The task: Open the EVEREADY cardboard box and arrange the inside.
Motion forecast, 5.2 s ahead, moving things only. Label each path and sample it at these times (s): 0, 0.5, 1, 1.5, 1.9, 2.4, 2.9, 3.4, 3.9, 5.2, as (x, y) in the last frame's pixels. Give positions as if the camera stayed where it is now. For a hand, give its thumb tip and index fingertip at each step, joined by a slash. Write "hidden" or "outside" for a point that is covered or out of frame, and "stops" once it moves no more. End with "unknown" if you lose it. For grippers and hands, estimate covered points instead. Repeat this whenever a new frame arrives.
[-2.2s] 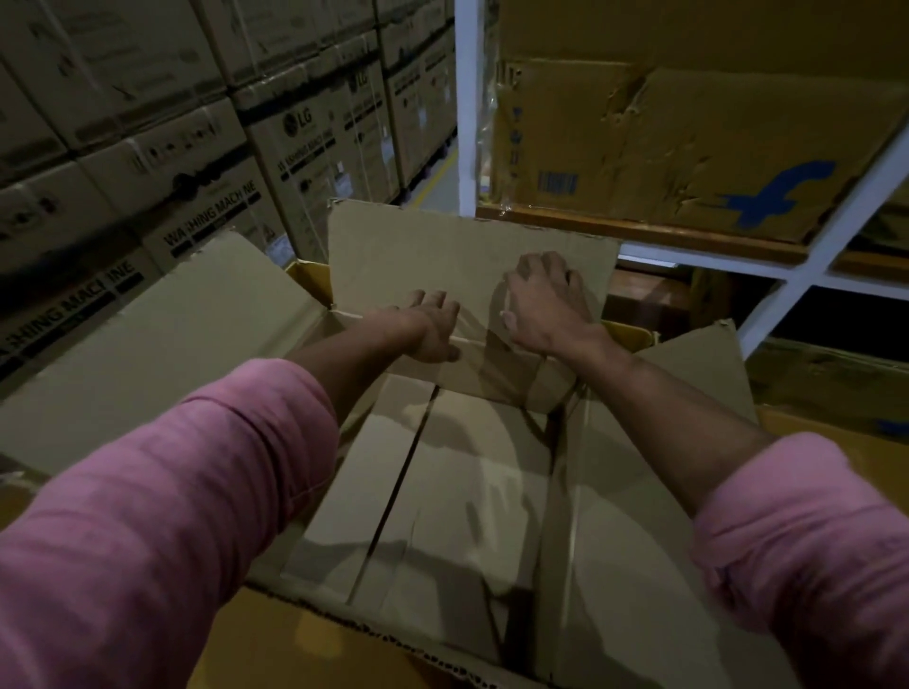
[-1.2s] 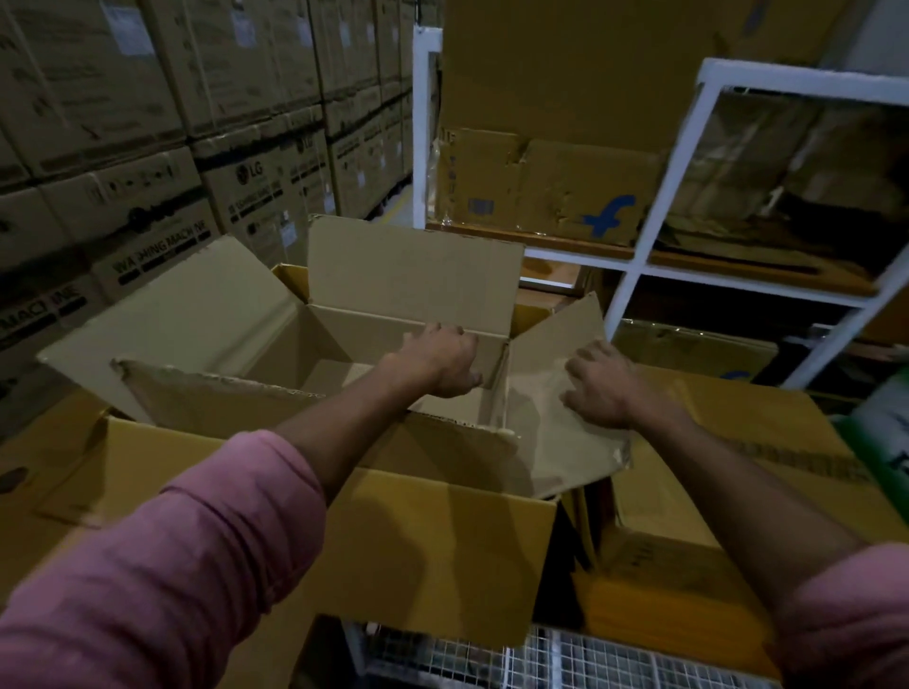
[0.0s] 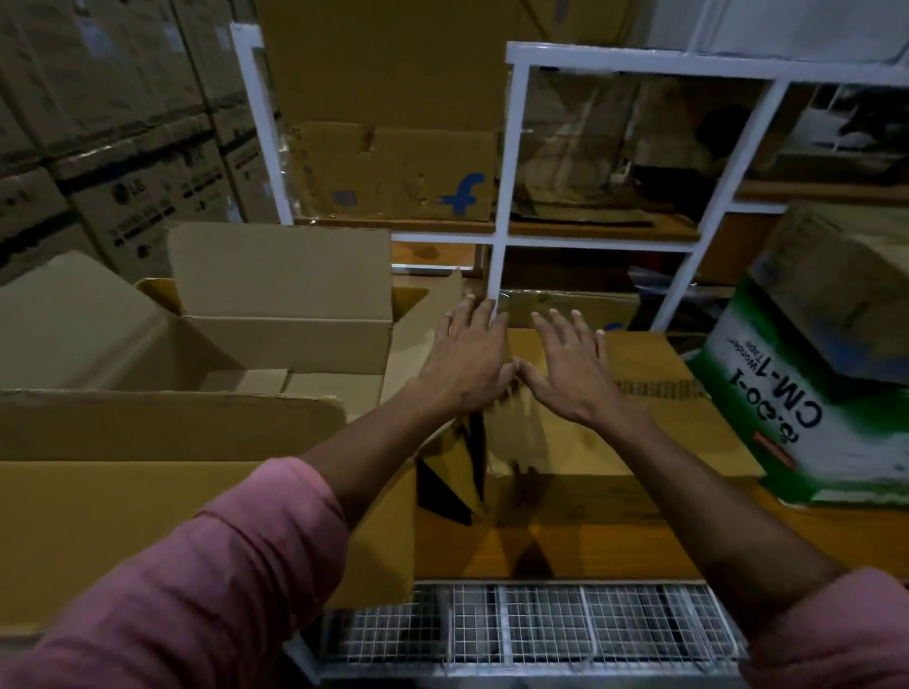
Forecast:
yellow EVEREADY cardboard box: (611, 419) (553, 438) (547, 466) (547, 477) (549, 418) (567, 394) (572, 396) (568, 397) (573, 389) (549, 404)
left hand: (519, 361)/(505, 310) (566, 371)/(533, 348) (538, 362)/(507, 342) (543, 352)/(512, 340) (551, 330)/(520, 290) (569, 362)/(550, 290) (590, 322)/(544, 321) (570, 308)/(528, 287) (579, 291)/(534, 278) (595, 423)/(571, 398)
right hand: (516, 357)/(537, 312) (620, 377)/(637, 356) (625, 360)/(639, 342) (627, 358)/(641, 339) (657, 326)/(681, 293) (714, 372)/(762, 302) (758, 323)/(775, 334) (700, 307)/(723, 292) (710, 283)/(716, 273) (619, 428)/(627, 404)

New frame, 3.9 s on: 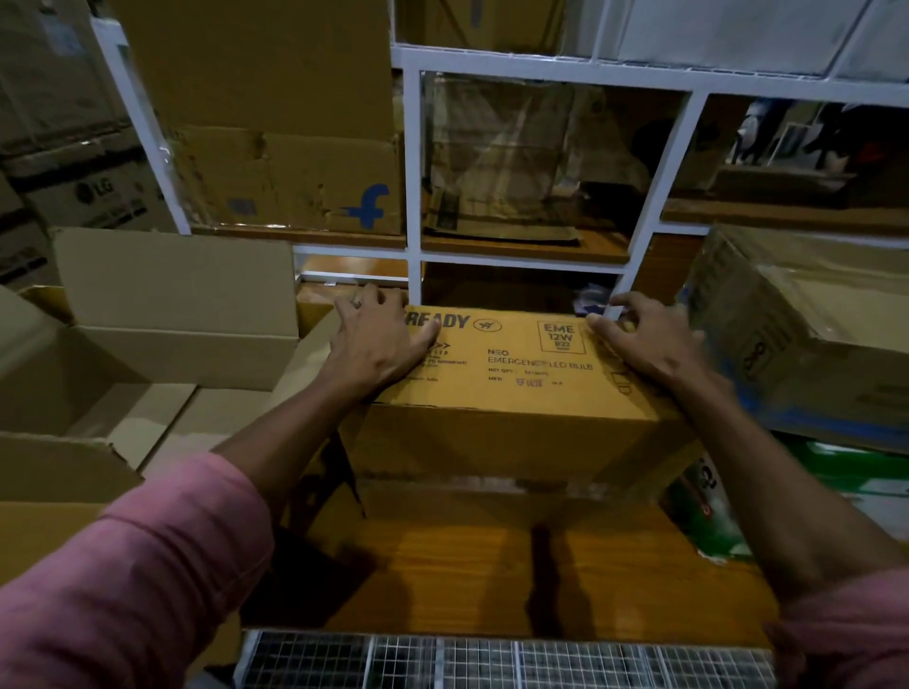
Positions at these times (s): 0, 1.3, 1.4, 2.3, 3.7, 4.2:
yellow EVEREADY cardboard box: (511, 412) (493, 423) (495, 418) (501, 443) (516, 465) (501, 490)
left hand: (439, 321)/(404, 303) (481, 463)/(466, 431) (486, 473)/(476, 434) (487, 514)/(476, 467) (490, 371)/(463, 396) (487, 554)/(467, 543)
right hand: (590, 315)/(610, 303) (502, 470)/(521, 442) (519, 460)/(543, 425) (545, 492)/(570, 466) (528, 390)/(541, 412) (508, 564)/(513, 550)

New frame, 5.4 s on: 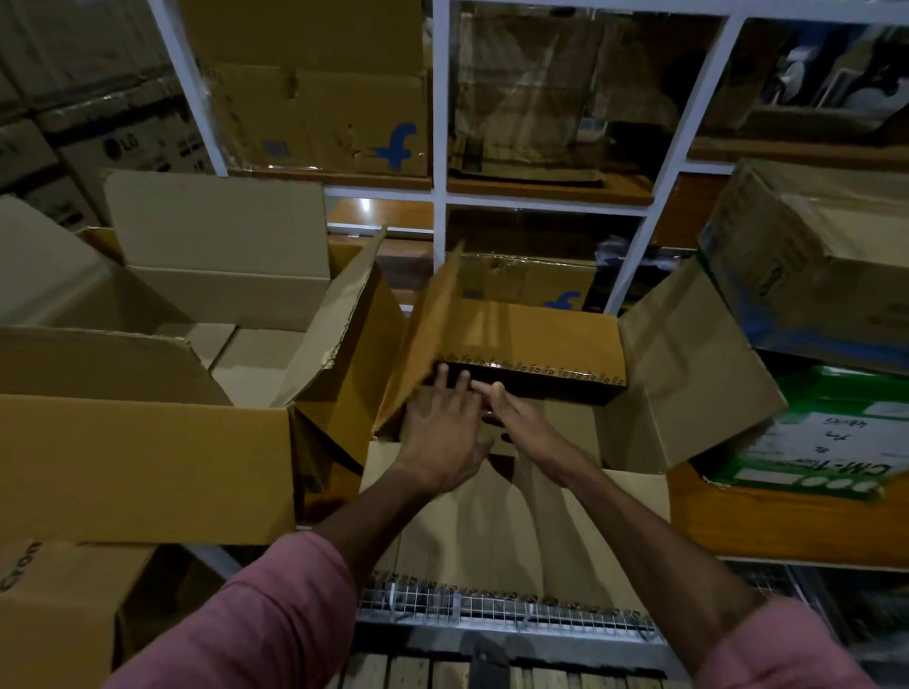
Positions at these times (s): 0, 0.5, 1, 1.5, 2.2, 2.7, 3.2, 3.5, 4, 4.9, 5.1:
yellow EVEREADY cardboard box: (518, 412) (517, 407) (531, 406) (524, 369) (516, 377) (506, 405) (510, 404) (519, 406) (559, 446) (527, 374) (393, 292)
left hand: (491, 434)/(477, 386) (473, 414)/(450, 375) (486, 394)/(465, 355) (489, 345)/(463, 310) (478, 362)/(456, 320) (451, 433)/(416, 390) (448, 475)/(409, 446) (451, 478)/(418, 451) (470, 508)/(428, 473) (307, 471)/(194, 425) (172, 388)/(30, 348)
right hand: (494, 384)/(474, 382) (488, 414)/(489, 427) (500, 387)/(517, 356) (511, 309)/(530, 274) (522, 347)/(537, 323) (579, 457)/(603, 444) (571, 491)/(605, 454) (583, 500)/(624, 483) (637, 567)/(689, 554) (694, 527)/(782, 481) (577, 421)/(660, 354)

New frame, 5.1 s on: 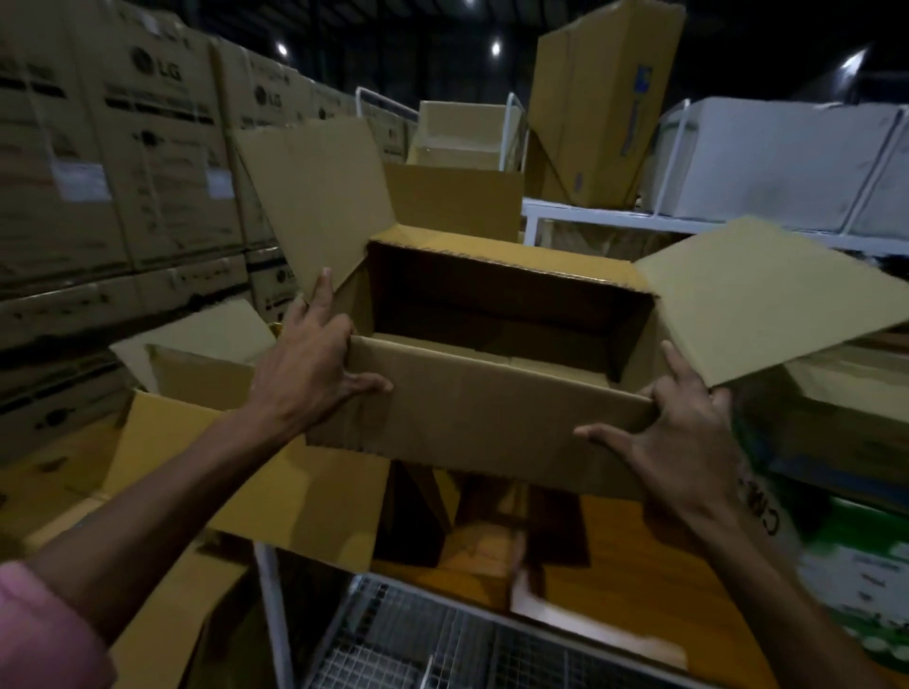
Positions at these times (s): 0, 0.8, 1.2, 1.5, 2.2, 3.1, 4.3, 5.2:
yellow EVEREADY cardboard box: (497, 355) (278, 278) (276, 310) (284, 320) (272, 330) (273, 363) (267, 368) (308, 389)
left hand: (386, 387)/(345, 357) (233, 285)/(207, 264) (236, 326)/(222, 311) (239, 325)/(224, 317) (239, 310)/(223, 327) (216, 359)/(207, 363) (238, 383)/(236, 384) (297, 377)/(287, 378)
right hand: (582, 430)/(637, 413) (342, 314)/(385, 301) (325, 352)/(360, 340) (321, 352)/(365, 338) (336, 329)/(358, 348) (329, 384)/(343, 405) (296, 384)/(314, 390) (338, 391)/(347, 370)

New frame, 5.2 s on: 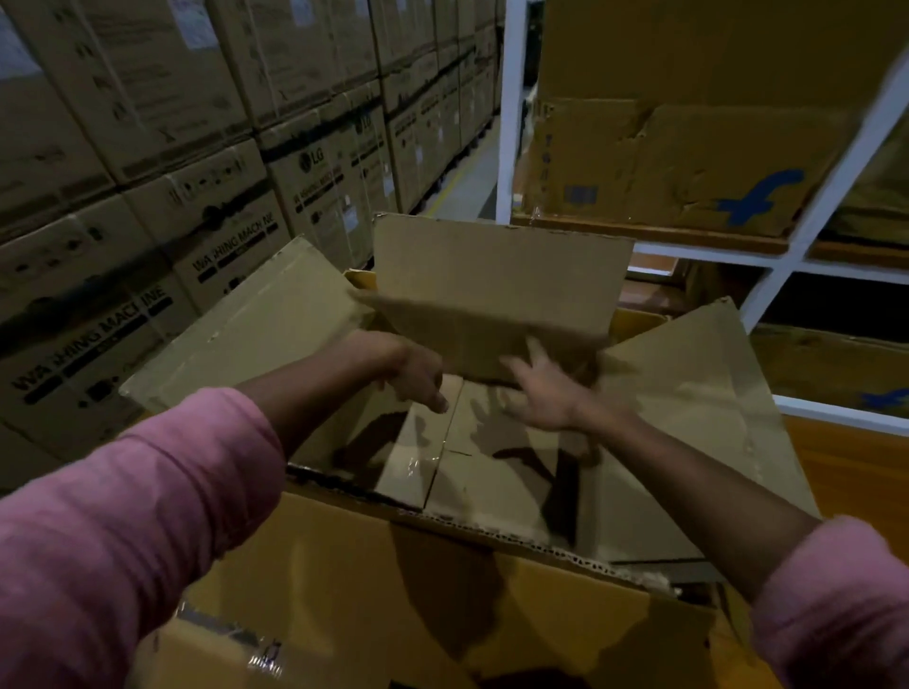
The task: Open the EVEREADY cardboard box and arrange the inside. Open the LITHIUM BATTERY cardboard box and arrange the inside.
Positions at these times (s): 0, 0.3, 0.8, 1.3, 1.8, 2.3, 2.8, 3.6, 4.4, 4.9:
yellow EVEREADY cardboard box: (469, 426) (475, 419) (481, 428) (480, 436) (476, 432) (476, 422) (469, 392) stops
left hand: (444, 404)/(423, 403) (473, 341)/(468, 306) (491, 305)/(496, 242) (487, 316)/(493, 257) (489, 311)/(495, 254) (512, 321)/(508, 279) (546, 399)/(538, 347) (857, 525)/(873, 422) outside outside
right hand: (505, 408)/(502, 361) (530, 328)/(534, 280) (542, 297)/(549, 258) (543, 301)/(544, 266) (542, 314)/(541, 279) (540, 303)/(540, 288) (642, 431)/(638, 434) (871, 515)/outside outside outside

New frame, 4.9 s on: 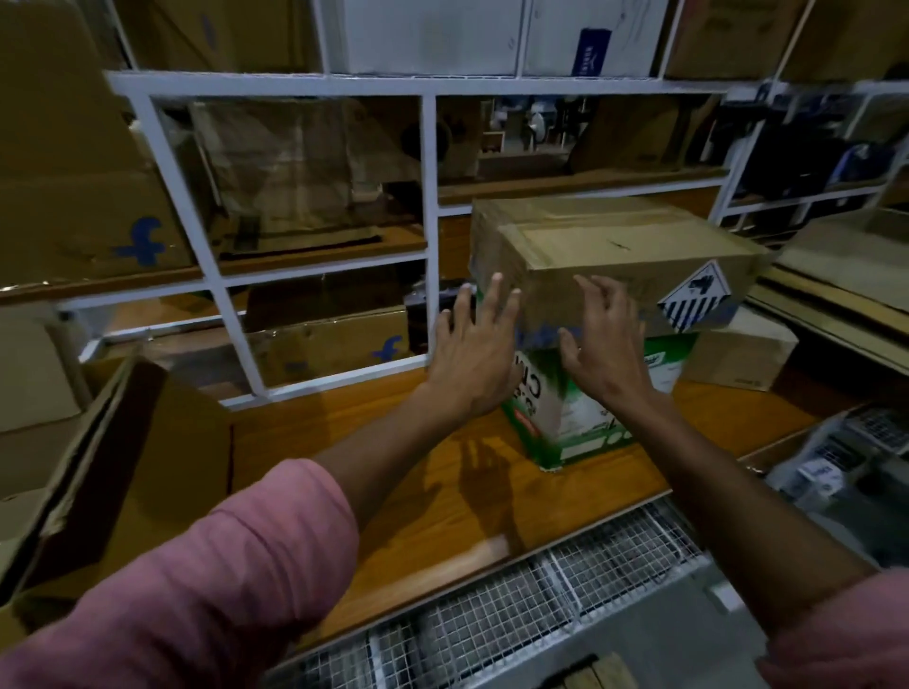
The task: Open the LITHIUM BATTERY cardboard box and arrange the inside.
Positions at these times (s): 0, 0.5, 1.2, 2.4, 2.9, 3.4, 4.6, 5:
taped brown lithium battery box with hazard label: (611, 267) (631, 261) (600, 260) (356, 375) (356, 411) (357, 433) (368, 394) (386, 415)
left hand: (519, 358)/(515, 286) (559, 324)/(563, 257) (525, 318)/(519, 259) (274, 463)/(250, 403) (289, 466)/(258, 473) (307, 468)/(287, 458) (313, 379)/(274, 358) (320, 415)/(271, 364)
right hand: (563, 331)/(582, 281) (642, 302)/(667, 257) (660, 292)/(692, 246) (436, 407)/(468, 355) (430, 417)/(455, 412) (412, 439)/(430, 429) (410, 356)/(425, 320) (439, 376)/(460, 316)

